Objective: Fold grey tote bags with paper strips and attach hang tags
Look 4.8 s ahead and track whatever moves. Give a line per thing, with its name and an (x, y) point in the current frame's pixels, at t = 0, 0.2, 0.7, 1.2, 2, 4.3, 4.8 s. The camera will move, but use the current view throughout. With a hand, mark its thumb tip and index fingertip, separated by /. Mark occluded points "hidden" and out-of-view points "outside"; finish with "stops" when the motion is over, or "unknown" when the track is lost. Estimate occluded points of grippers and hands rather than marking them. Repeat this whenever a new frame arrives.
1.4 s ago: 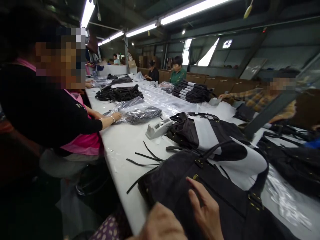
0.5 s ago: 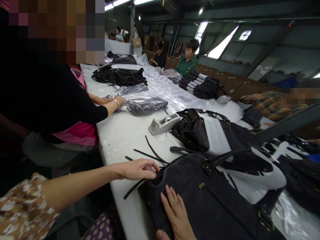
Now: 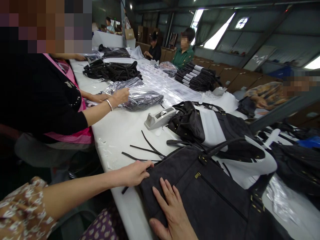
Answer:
dark grey tote bag: (205, 197) (206, 199) (211, 201) (198, 222) (195, 222) (197, 227) (197, 227)
white paper strip: (247, 170) (247, 170) (247, 170) (247, 170) (247, 170) (262, 154) (267, 143)
left hand: (149, 174)/(156, 169) (148, 174)/(153, 168) (163, 221)/(177, 190) (158, 217)/(175, 203) (158, 227)/(175, 220) unknown

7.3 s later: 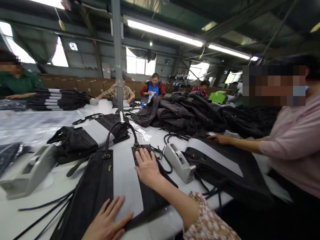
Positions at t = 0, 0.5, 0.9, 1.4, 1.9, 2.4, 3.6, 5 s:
white paper strip: (127, 181) (127, 181) (127, 181) (128, 181) (124, 183) (125, 184) (124, 183) (124, 174)
right hand: (137, 167)/(139, 153) (169, 182)/(167, 171) (158, 174)/(151, 164) (159, 181)/(155, 172) (163, 210)/(151, 195) (141, 223)/(128, 227) (134, 194)/(137, 200) (125, 211)/(122, 191)

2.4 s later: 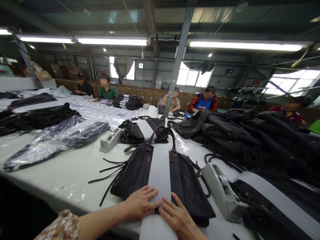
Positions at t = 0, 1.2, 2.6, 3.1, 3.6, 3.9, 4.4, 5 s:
white paper strip: (160, 177) (159, 177) (160, 170) (159, 175) (159, 175) stops
piece of clear tape: hidden hidden hidden hidden (234, 201) (241, 208) (242, 220) (245, 225)
left hand: (152, 211)/(161, 203) (152, 188)/(149, 192) (166, 210)/(163, 185) (167, 215)/(164, 193) stops
right hand: (167, 216)/(157, 211) (165, 189)/(166, 198) (154, 199)/(155, 183) unknown

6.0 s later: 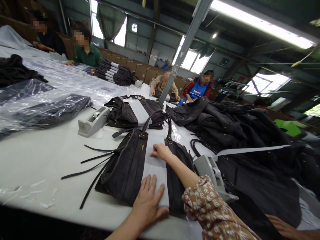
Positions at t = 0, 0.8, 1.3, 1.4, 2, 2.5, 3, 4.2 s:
white paper strip: (154, 163) (158, 168) (158, 170) (158, 170) (158, 170) (158, 170) (157, 166) (155, 160)
piece of clear tape: hidden hidden hidden (231, 194) (243, 219) (255, 237) (194, 200) (158, 167)
left hand: (167, 210)/(164, 184) (166, 213)/(165, 190) (166, 214)/(165, 192) (166, 214)/(165, 192) (166, 213)/(165, 192) (166, 214)/(165, 192) (167, 212)/(165, 188) (167, 209)/(166, 183)
right hand: (151, 156)/(154, 152) (247, 192)/(240, 199) unknown

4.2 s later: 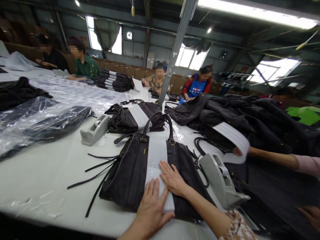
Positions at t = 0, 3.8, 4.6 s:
dark grey tote bag: (153, 173) (152, 208) (152, 200)
white paper strip: (156, 163) (153, 202) (154, 197)
left hand: (172, 215)/(168, 187) outside (120, 167)/(107, 159)
right hand: (162, 176)/(159, 165) (210, 199)/(202, 194) (197, 193)/(204, 189)

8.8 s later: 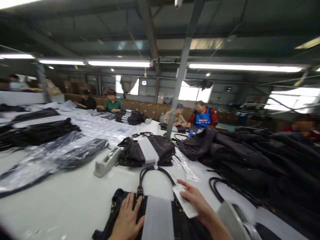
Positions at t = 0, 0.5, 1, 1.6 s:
white hang tag: (185, 201) (182, 237) outside outside
left hand: (142, 216)/(140, 197) (143, 212)/outside outside outside

